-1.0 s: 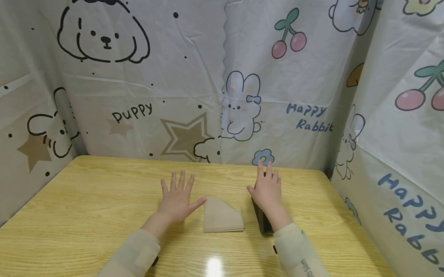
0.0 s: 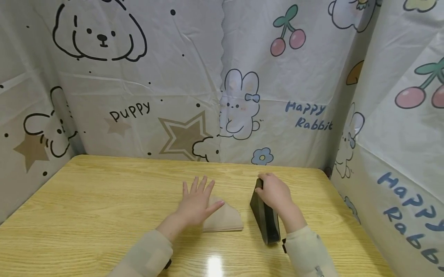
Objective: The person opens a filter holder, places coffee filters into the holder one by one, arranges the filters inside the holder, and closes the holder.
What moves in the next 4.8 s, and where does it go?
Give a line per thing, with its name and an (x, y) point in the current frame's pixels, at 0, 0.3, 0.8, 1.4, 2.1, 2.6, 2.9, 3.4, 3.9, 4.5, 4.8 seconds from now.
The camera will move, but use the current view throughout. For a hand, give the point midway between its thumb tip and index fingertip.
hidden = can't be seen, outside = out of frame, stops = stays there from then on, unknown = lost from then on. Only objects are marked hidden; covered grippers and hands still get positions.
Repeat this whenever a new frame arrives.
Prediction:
black filter holder with clear lid: (265, 215) (264, 223) (263, 231) (260, 232) (238, 232) (227, 229) (223, 225) (218, 221) (212, 218) (205, 218) (202, 217)
brown paper coffee filter: (223, 218) (223, 218) (223, 218) (212, 209) (197, 207) (197, 197) stops
left hand: (214, 189) (217, 190) (236, 200) (242, 214) (225, 212) (217, 211) (214, 212) (208, 213) (201, 212) (198, 205) (192, 200)
right hand: (251, 181) (250, 188) (244, 194) (235, 200) (219, 205) (212, 203) (213, 201) (214, 198) (217, 192) stops

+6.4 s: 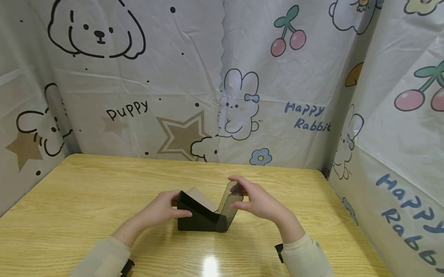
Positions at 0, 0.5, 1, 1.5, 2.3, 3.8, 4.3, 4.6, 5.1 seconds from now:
black filter holder with clear lid: (202, 216) (195, 215) (192, 215) (187, 214) stops
brown paper coffee filter: (199, 199) (199, 199) (199, 199) (199, 199) (199, 199) (207, 196) (222, 195) (224, 198) (232, 214)
left hand: (189, 206) (181, 206) (177, 206) (172, 204) (172, 204) (170, 203) stops
right hand: (223, 190) (225, 193) (224, 194) (225, 196) (230, 198) (228, 214) (241, 208) (237, 206) (232, 209)

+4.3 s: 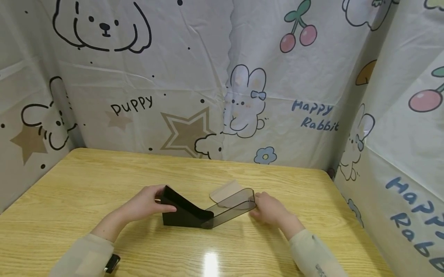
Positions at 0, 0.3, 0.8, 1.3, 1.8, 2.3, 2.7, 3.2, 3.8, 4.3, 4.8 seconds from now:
black filter holder with clear lid: (189, 213) (188, 213) (188, 213) (188, 213) (188, 213) (191, 212) (197, 212) (197, 212) (197, 213) (199, 212) (201, 213)
brown paper coffee filter: (228, 195) (230, 197) (238, 214) (237, 214) (246, 211) (247, 212) (256, 214) (261, 214) (264, 210) (272, 192) (271, 171)
left hand: (174, 201) (175, 200) (174, 197) (174, 200) (174, 201) (176, 200) (182, 197) (181, 193) (182, 196) (185, 199) (186, 201)
right hand: (245, 207) (241, 205) (236, 208) (234, 209) (237, 208) (240, 204) (248, 203) (257, 204) (266, 199) (271, 187) (275, 167)

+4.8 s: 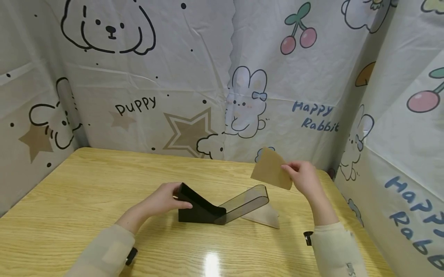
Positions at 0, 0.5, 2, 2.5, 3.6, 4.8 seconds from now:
black filter holder with clear lid: (203, 211) (209, 210) (214, 211) stops
brown paper coffee filter: (271, 170) (264, 163) (226, 179) (221, 184) (216, 191) (212, 197)
left hand: (188, 199) (195, 201) (198, 201) stops
right hand: (275, 167) (270, 161) (230, 175) (225, 179) (219, 187) (215, 197)

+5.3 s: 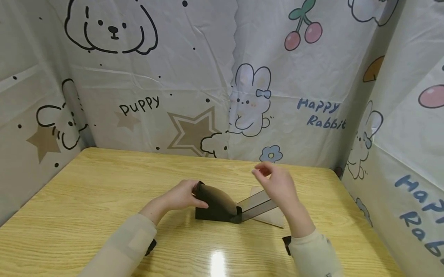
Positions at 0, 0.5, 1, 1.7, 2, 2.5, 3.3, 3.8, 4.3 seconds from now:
brown paper coffee filter: (268, 212) (268, 212) (270, 207) (272, 202) (278, 188) (282, 175) (273, 165) (250, 172) (237, 179)
right hand: (248, 170) (275, 188) unknown

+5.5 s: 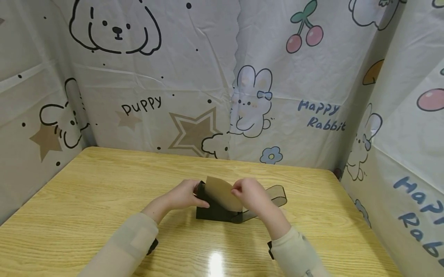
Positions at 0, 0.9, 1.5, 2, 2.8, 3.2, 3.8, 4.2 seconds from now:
brown paper coffee filter: (273, 211) (273, 211) (273, 211) (273, 211) (269, 207) (269, 207) (279, 189) (280, 172)
right hand: (227, 191) (222, 196) (225, 194) (281, 167) (269, 205) (268, 205) (282, 186) (283, 170)

